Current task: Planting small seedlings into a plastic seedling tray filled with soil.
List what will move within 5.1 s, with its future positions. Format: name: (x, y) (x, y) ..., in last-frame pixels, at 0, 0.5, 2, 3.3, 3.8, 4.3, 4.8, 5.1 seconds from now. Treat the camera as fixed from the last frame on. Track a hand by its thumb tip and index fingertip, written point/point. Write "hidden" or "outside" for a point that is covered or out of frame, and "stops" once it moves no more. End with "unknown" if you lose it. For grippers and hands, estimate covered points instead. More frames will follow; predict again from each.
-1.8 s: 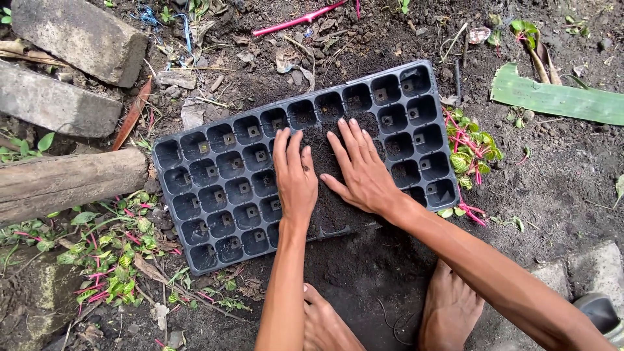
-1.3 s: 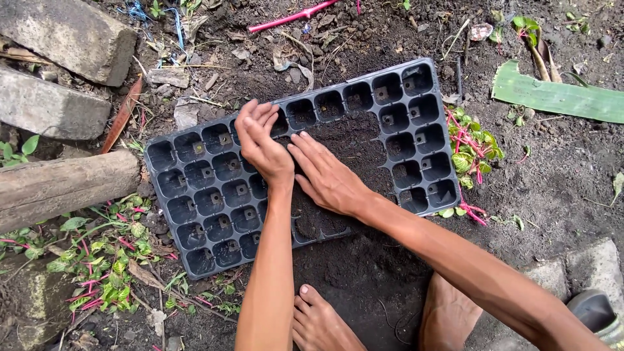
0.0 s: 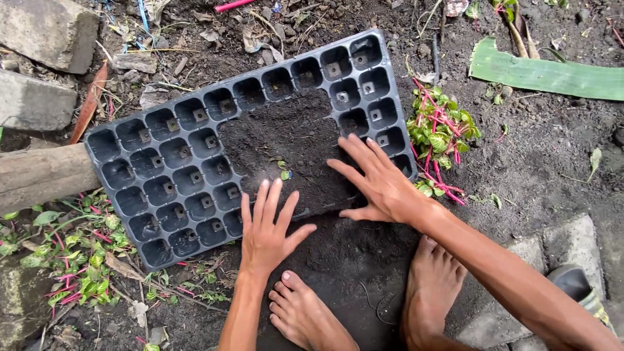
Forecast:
black plastic seedling tray: (252, 151) (261, 140) (261, 140) (261, 140) (261, 140) (264, 120) (255, 128) (244, 121)
left hand: (314, 228)/(300, 193) (340, 274)/(348, 230) (375, 226)/(372, 212) (349, 133)/(347, 116) (329, 190)/(310, 156) (328, 235)/(326, 210) (371, 217)/(366, 179) (387, 203)/(393, 179)
right hand: (346, 214)/(332, 164) (380, 248)/(388, 218) (375, 209)/(369, 204) (351, 141)/(357, 105) (349, 124)/(349, 92) (360, 180)/(359, 165) (380, 179)/(381, 155) (404, 199)/(410, 177)

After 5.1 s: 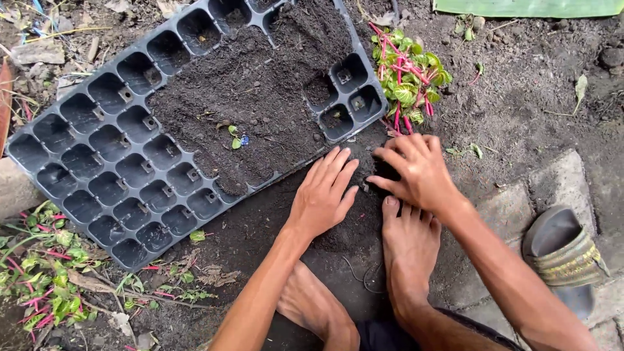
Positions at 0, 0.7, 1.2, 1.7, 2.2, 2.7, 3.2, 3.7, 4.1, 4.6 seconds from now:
left hand: (354, 184)/(356, 158) (373, 183)/(380, 160) (376, 192)/(387, 168) (378, 204)/(385, 180) (377, 209)/(380, 182) (345, 252)/(344, 209) (340, 207)/(340, 185) (336, 198)/(347, 187) (322, 156)/(340, 147) (303, 94)/(323, 70)
right hand: (372, 176)/(376, 152) (397, 149)/(404, 120) (415, 143)/(412, 123) (400, 153)/(400, 120) (410, 138)/(414, 117) (318, 193)/(328, 165) (328, 197)/(340, 174) (363, 187)/(353, 174) (360, 157)/(349, 145) (353, 80)/(337, 68)

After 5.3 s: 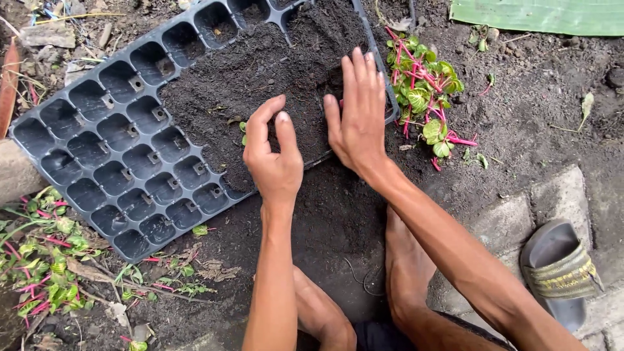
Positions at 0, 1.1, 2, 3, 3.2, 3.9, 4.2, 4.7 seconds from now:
bunch of pink-stemmed seedlings: (425, 90) (425, 90) (425, 90) (427, 106) (433, 110) (407, 170) (310, 192) (309, 200)
left hand: (285, 120)/(283, 101) (244, 133)/(223, 110) (243, 166)/(239, 159) (415, 144)/(424, 100) (410, 147)/(442, 77) (390, 205)/(402, 168) (304, 217)/(292, 189) (273, 216)/(257, 197)

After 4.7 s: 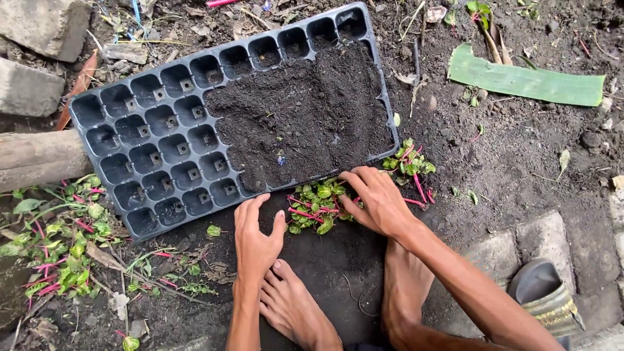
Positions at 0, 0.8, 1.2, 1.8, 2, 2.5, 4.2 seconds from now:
bunch of pink-stemmed seedlings: (317, 205) (338, 206) (334, 210) (330, 206) (316, 211) (314, 217) (328, 212)
leafy seedling with thick pink stem: hidden hidden hidden hidden hidden (288, 233) (218, 134)
left hand: (283, 215)/(270, 195) (323, 225)/(330, 203) (321, 236)/(321, 207) (321, 233)/(312, 211) (297, 232)/(290, 208) (275, 241)/(274, 228) (213, 156)/(210, 140)
right hand: (346, 196)/(344, 175) (394, 201)/(391, 167) (399, 198)/(390, 182) (357, 215)/(350, 200) (350, 218)/(345, 195) (348, 223)/(337, 215) (372, 240)/(376, 224)

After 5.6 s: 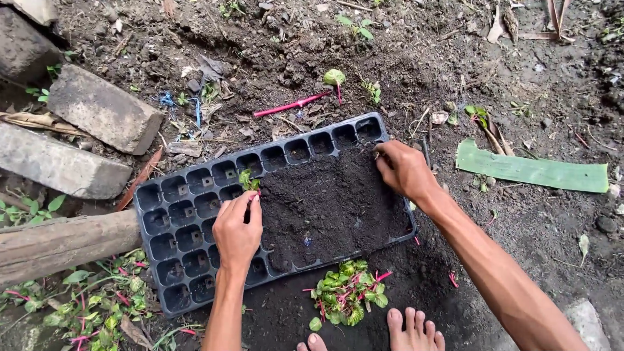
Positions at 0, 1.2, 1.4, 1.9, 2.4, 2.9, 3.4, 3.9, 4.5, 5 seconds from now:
small thin-stemmed seedling: (377, 155) (343, 165) stops
pink seedling with pale root: hidden hidden hidden (357, 285) (322, 286) (281, 222) (270, 193) (271, 187) (273, 180) (273, 180)
small pale-leaved seedling: hidden hidden hidden hidden (430, 250) (407, 177) (367, 165) (371, 157) stops
left hand: (254, 198)/(256, 191) (383, 286)/(380, 281) (382, 287)/(380, 279) (361, 293)/(364, 286) (325, 310)/(323, 284) (280, 234)/(285, 219) (264, 206)/(267, 200) (280, 185)/(281, 187) (309, 299)/(311, 300) (319, 314)/(317, 311)
right hand: (378, 162)/(372, 152) (419, 239)/(418, 226) (417, 244)/(420, 230) (416, 244)/(420, 232) (445, 270)/(446, 269) (378, 185)/(385, 179) (362, 165)/(363, 163) (366, 176)/(367, 148) (364, 290)/(358, 278) (366, 291)/(362, 282)

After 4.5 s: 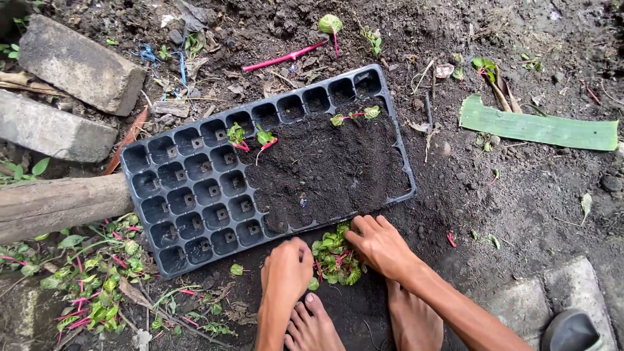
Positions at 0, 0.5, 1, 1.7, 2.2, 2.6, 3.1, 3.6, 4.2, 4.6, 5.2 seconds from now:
small two-leaved seedling: hidden hidden (313, 250) (299, 139) (296, 136) (294, 134) stops
small curly-leaved seedling: hidden hidden (360, 223) (319, 141) (317, 125) stops
seedling with several green leaves: hidden hidden hidden hidden hidden hidden hidden (359, 229) (365, 241) (386, 206) (383, 127)
left hand: (304, 253)/(305, 254) (314, 268)/(311, 266) (307, 249)/(313, 242) (288, 147)/(295, 142) (298, 132)/(299, 134) (300, 142)/(302, 133) (336, 261)/(334, 254) (340, 270)/(334, 258) (340, 281)/(339, 280) (342, 275)/(339, 266) (317, 258)/(321, 251)
right hand: (357, 244)/(351, 233) (359, 245)/(355, 237) (368, 238)/(358, 209) (327, 135)/(327, 135) (328, 124)/(328, 122) (330, 133)/(328, 115) (361, 242)/(364, 240) (366, 239)/(363, 231) (368, 248)/(366, 248) (392, 210)/(387, 202) (391, 133)/(390, 125)

